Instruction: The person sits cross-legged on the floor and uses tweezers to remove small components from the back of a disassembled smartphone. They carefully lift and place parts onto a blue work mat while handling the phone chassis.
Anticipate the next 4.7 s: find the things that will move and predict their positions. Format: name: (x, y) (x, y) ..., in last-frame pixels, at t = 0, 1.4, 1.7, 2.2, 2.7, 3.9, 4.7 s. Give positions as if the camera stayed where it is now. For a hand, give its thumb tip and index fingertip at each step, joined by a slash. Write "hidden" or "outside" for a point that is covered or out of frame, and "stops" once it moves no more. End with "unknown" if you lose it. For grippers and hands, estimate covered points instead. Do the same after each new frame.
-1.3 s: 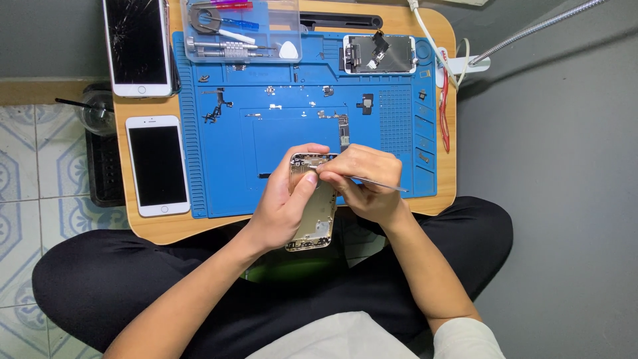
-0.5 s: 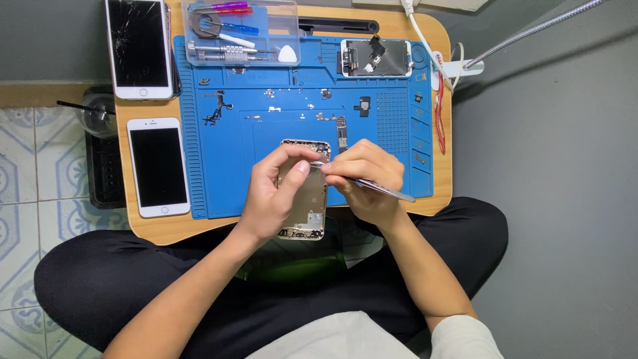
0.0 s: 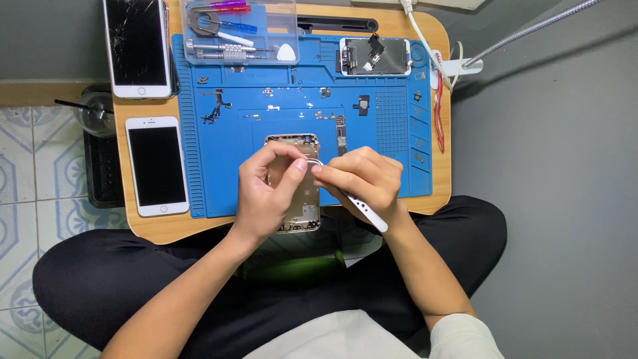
gold phone chassis: (293, 183) (367, 132) (349, 143) (332, 168) (305, 191) stops
curved metal tweezers: (353, 197) (421, 146) (407, 152) (389, 166) (402, 165) (345, 197) (347, 198)
left hand: (304, 159)/(306, 159) (326, 276)/(325, 277) (331, 277)/(330, 274) (291, 162)/(304, 187) (292, 166)/(297, 172) (300, 166)/(306, 172) (298, 171)/(307, 174)
right hand: (319, 170)/(314, 171) (384, 129)/(401, 124) (365, 142)/(385, 135) (349, 161)/(365, 154) (367, 163)/(355, 136) (315, 177)/(314, 172) (316, 177)/(314, 177)

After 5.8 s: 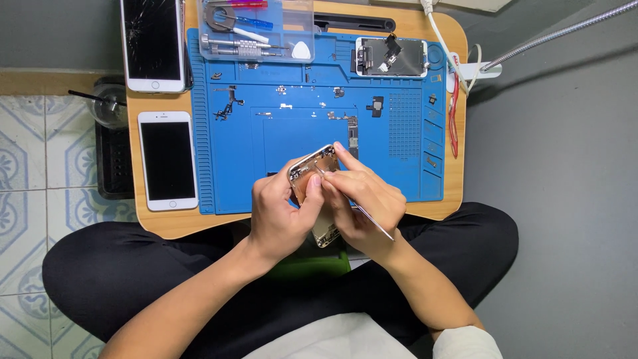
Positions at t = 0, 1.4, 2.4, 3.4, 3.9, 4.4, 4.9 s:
curved metal tweezers: (356, 205) (364, 196) (370, 188) (373, 183) stops
left hand: (315, 172)/(318, 183) (315, 174)/(318, 189) (322, 174)/(316, 194) (325, 178)/(318, 197) (326, 179)/(320, 195) (327, 179)/(315, 198) (325, 180)/(314, 200)

